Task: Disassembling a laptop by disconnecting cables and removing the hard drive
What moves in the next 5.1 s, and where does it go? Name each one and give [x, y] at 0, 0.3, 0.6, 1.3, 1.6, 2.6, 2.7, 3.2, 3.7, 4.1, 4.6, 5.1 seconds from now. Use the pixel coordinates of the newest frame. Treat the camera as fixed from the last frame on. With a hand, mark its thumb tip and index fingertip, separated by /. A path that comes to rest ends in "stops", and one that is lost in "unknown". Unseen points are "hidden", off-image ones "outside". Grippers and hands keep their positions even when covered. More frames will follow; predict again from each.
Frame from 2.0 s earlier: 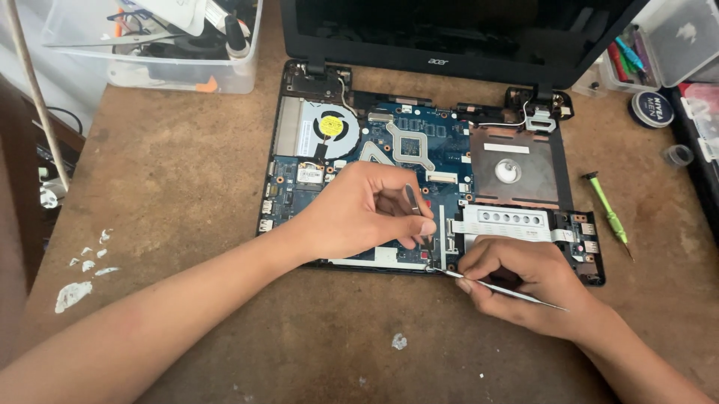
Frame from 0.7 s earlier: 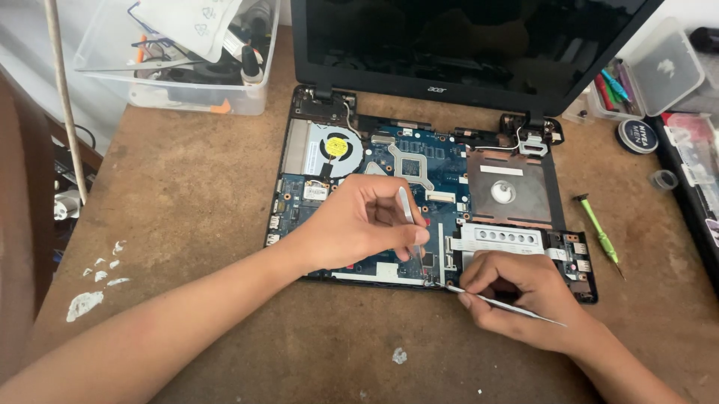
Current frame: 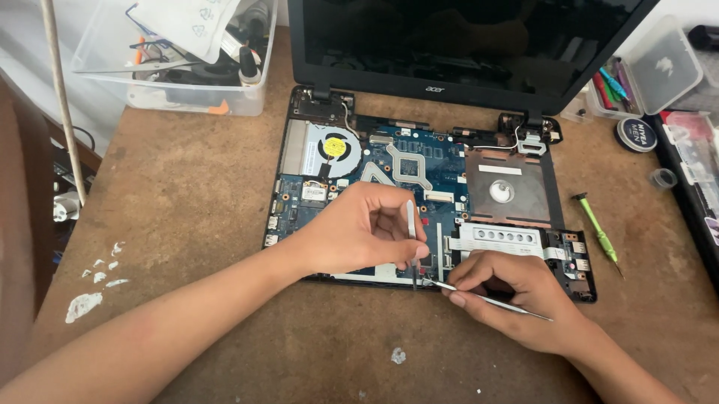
metal pry tool: [492, 301] [504, 299] [568, 263] [594, 219] [602, 192] [631, 162] [631, 165] hidden hidden hidden hidden hidden
metal tweezers: [412, 244] [412, 243] [402, 234] [391, 190] [393, 193] [371, 208] [371, 206] [392, 199] [384, 190] [396, 199] [645, 107] [633, 91]
left hand: [429, 252]/[414, 249] [429, 251]/[413, 248] [427, 226]/[397, 234] [404, 172]/[397, 192] [407, 177]/[405, 193] [405, 174]/[393, 203] [402, 171]/[395, 201] [414, 184]/[379, 204] [418, 194]/[397, 205] [423, 205]/[397, 211] [421, 207]/[395, 203] [415, 196]/[398, 208]
right hand: [454, 298]/[465, 296] [461, 294]/[470, 291] [528, 240]/[507, 238] [554, 208]/[556, 197] [615, 184]/[577, 184] [642, 178]/[614, 198] [646, 187]/[612, 192] [443, 222]/[422, 211] [411, 230]/[403, 203] [409, 233]/[407, 233] [641, 132]/[625, 146] [632, 102]/[636, 124]

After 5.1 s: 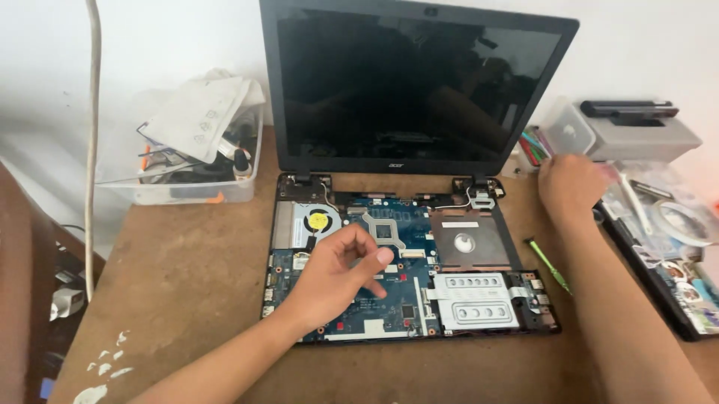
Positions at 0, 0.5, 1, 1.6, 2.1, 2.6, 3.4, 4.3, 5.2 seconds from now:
green screwdriver: [550, 267] [550, 267] [554, 256] [467, 232] [491, 289] [477, 294] [478, 307] [471, 309] [471, 309]
left hand: [387, 252]/[375, 263] [386, 251]/[372, 255] [409, 299]/[410, 290] [424, 328]/[421, 280] [420, 343]/[425, 294] [420, 337]/[436, 329] stops
right hand: [553, 158]/[561, 174] [545, 171]/[560, 185] [550, 252]/[553, 260] [468, 220]/[482, 193] [501, 290]/[517, 259] [480, 303]/[495, 270] [456, 330]/[498, 292] [470, 329]/[483, 298] [473, 330]/[484, 300]

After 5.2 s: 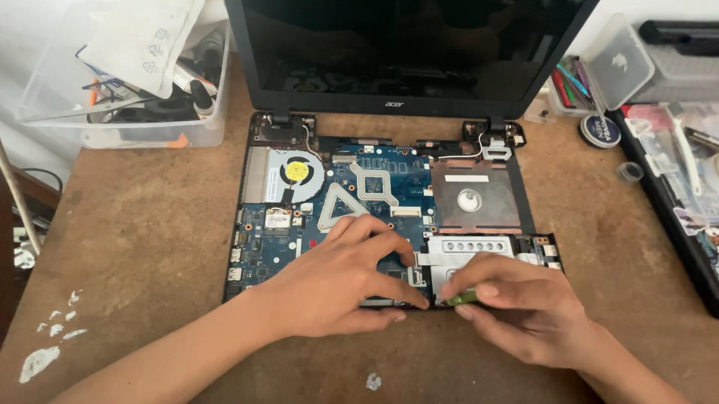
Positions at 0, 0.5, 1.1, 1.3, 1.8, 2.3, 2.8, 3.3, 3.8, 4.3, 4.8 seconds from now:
right hand: [464, 315]/[480, 289] [464, 310]/[477, 292] [462, 314]/[480, 306] [454, 313]/[484, 292] [455, 315]/[484, 292] [458, 317]/[480, 288] [460, 309]/[489, 287] [461, 308]/[485, 282] [463, 305]/[475, 279] [466, 305]/[472, 272] [454, 313]/[466, 282]

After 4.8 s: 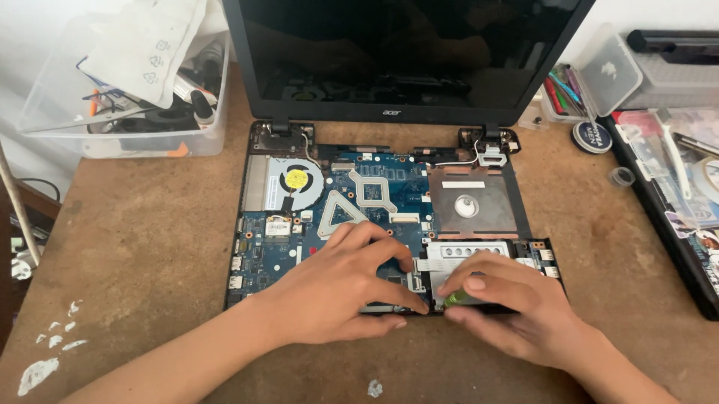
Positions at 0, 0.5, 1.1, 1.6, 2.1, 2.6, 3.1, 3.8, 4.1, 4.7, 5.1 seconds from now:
green screwdriver: [461, 296] [460, 294] [462, 285] [492, 246] [462, 266] [483, 235] [483, 234] [479, 231] [479, 230] [478, 231] [454, 249]
left hand: [403, 324]/[424, 313] [404, 326]/[424, 312] [403, 326]/[424, 312] [409, 331]/[423, 289] [406, 309]/[405, 300] [386, 250]/[396, 252] [340, 258]/[373, 270] [347, 268]/[388, 274] [355, 274]/[402, 285] [350, 277]/[392, 311] [359, 282]/[391, 301]
right hand: [454, 315]/[466, 284] [457, 309]/[470, 279] [463, 302]/[475, 257] [485, 267]/[537, 206] [451, 286]/[509, 232] [470, 251]/[527, 198] [471, 246]/[525, 197] [469, 243]/[511, 190] [470, 242]/[510, 191] [468, 243]/[508, 193] [443, 265]/[489, 216]

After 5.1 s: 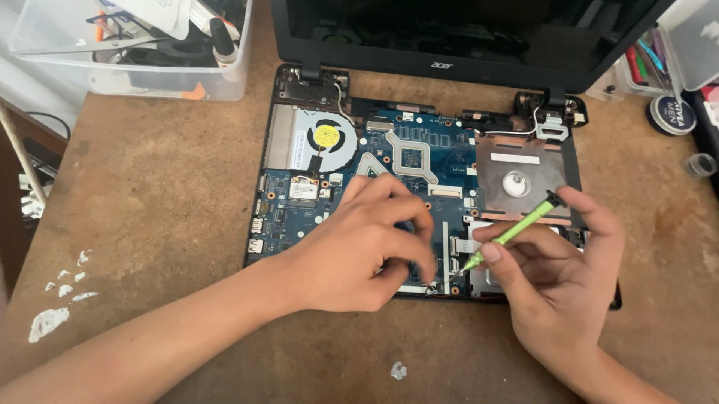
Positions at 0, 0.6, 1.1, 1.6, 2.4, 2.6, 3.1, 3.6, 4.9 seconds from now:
green screwdriver: [508, 235] [514, 228] [527, 221] [532, 217] [614, 176] [641, 166] [571, 187] [515, 215] [613, 163]
small clear round screw container: [517, 183] [517, 183] [517, 183] [517, 183] [517, 183] [517, 183] [515, 185] [451, 223] [527, 167]
left hand: [392, 261]/[428, 285] [423, 291]/[431, 292] [426, 296]/[429, 299] [426, 298]/[430, 301] [424, 294]/[423, 292] [421, 294]/[424, 283] [426, 274]/[419, 267] [438, 226]/[434, 218] [410, 214]/[426, 219]
right hand: [491, 251]/[558, 200] [506, 235]/[565, 189] [520, 226]/[580, 183] [523, 221]/[583, 177] [603, 178]/[673, 138] [625, 169]/[666, 128] [515, 203]/[518, 177] [450, 246]/[454, 208] [559, 167]/[554, 157]

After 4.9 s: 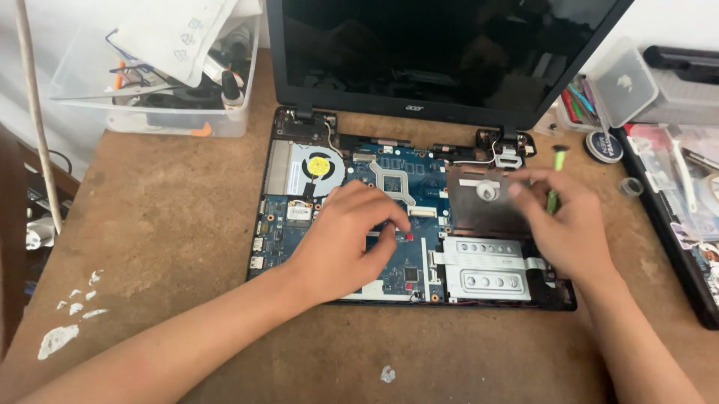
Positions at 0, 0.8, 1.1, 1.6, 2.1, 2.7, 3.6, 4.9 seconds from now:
green screwdriver: [555, 185] [551, 198] [602, 216] [476, 225] [478, 218] [483, 219] [493, 213] [566, 218]
white ribbon cable: [491, 260] [491, 260] [491, 260] [474, 260] [464, 257] [473, 257] [478, 254] [499, 261]
left hand: [392, 229]/[405, 233] [399, 239]/[411, 245] [415, 263]/[423, 245] [421, 265]/[431, 261] [418, 268]/[450, 265] [415, 277]/[452, 276] [417, 278]/[450, 276] [422, 273]/[449, 264]
right hand: [514, 189]/[510, 181] [519, 238]/[510, 214] [550, 244]/[549, 235] [444, 274]/[441, 243] [460, 261]/[455, 259] [466, 258]/[460, 263] [468, 254]/[456, 248] [571, 223]/[554, 217]

